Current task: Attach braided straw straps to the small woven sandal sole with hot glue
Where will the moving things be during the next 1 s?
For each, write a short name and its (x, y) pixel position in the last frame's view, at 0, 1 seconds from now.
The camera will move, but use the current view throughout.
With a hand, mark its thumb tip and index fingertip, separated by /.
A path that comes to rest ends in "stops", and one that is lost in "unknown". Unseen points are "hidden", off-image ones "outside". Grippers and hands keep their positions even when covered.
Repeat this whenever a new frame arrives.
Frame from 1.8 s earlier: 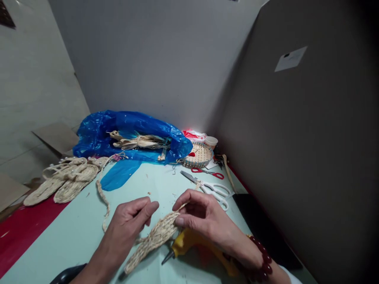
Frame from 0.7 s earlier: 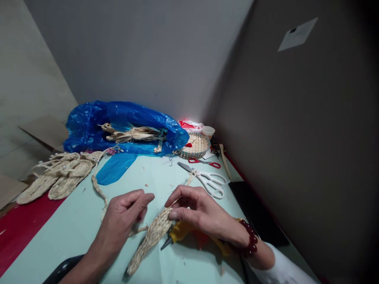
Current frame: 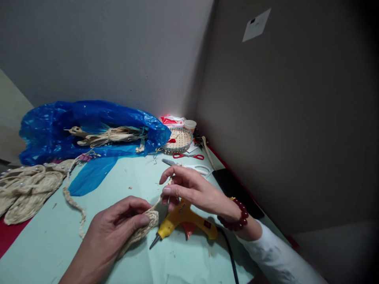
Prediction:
small woven straw sole with trailing braid: (141, 230) (123, 213)
left hand: (151, 213)/(150, 215) (123, 213)/(121, 201)
right hand: (160, 189)/(162, 187) (184, 208)/(191, 208)

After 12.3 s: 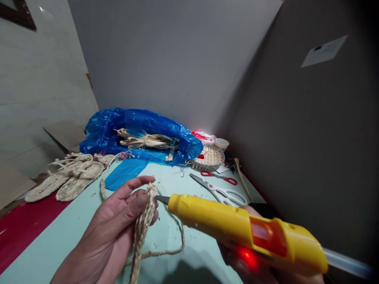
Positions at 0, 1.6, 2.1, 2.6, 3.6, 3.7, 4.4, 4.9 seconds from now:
small woven straw sole with trailing braid: (143, 225) (136, 222) (136, 223) (141, 212) hidden hidden (168, 235) (158, 234)
yellow hot glue gun: hidden hidden hidden (228, 191) (236, 224) stops
left hand: (153, 193)/(144, 176) (147, 186)/(137, 171) (147, 185)/(139, 171) (149, 184)/(141, 170) unknown

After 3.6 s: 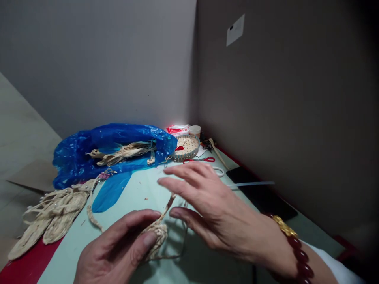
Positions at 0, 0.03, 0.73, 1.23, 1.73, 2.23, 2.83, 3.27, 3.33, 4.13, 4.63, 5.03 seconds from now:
small woven straw sole with trailing braid: hidden hidden (148, 226) (144, 230) (144, 230) (143, 231) (144, 231) (145, 234) (146, 234) (143, 234) stops
right hand: (176, 207)/(167, 192) (172, 209)/(164, 199) (174, 212)/(167, 216) (170, 219)/(162, 221) (171, 218)/(159, 220) (168, 233)/(157, 235) (165, 240)/(155, 244) (163, 238)/(154, 234) (162, 238)/(154, 236) (160, 243)/(147, 226) (160, 248)/(146, 224) (159, 247)/(144, 229)

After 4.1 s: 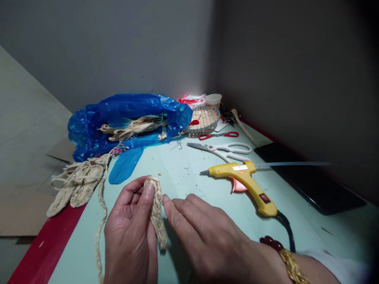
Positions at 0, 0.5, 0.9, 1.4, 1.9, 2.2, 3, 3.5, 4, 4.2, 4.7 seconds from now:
small woven straw sole with trailing braid: (157, 212) (156, 213) (155, 211) (153, 205) (156, 199) (171, 191) (174, 201) (176, 183) (175, 182) (173, 182) (172, 190)
left hand: (165, 182)/(148, 180) (160, 181)/(147, 179) (161, 181)/(146, 181) (152, 177)/(143, 178) (144, 175)/(143, 178) (150, 175)/(155, 176) (170, 185)/(169, 194) (137, 170)/(136, 175) (153, 174)/(146, 199) (152, 174)/(142, 203) (156, 182)/(162, 190)
right hand: (177, 224)/(160, 203) (176, 228)/(160, 201) (175, 227)/(157, 206) (163, 230)/(157, 199) (176, 214)/(152, 205) (196, 197)/(175, 201) (203, 208)/(177, 205) (201, 188)/(175, 178) (198, 188)/(181, 172) (195, 184)/(177, 176) (198, 199)/(175, 186)

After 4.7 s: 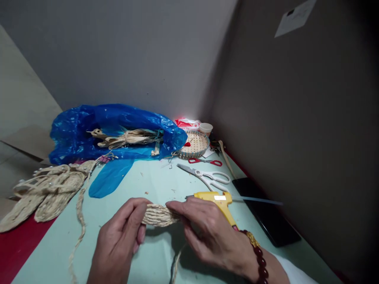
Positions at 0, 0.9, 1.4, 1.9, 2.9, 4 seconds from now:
small woven straw sole with trailing braid: (161, 215) (176, 240) (176, 236) (181, 248) (178, 222) (171, 237)
left hand: (147, 205)/(150, 212) (168, 213)/(165, 231) (165, 206)/(161, 221) (168, 209)/(168, 217) (168, 213)/(173, 205) (177, 217)/(178, 225)
right hand: (184, 226)/(165, 211) (170, 222)/(180, 247) (201, 189)/(198, 202) (178, 210)/(183, 218) (177, 203)/(180, 209) (175, 209)/(176, 203)

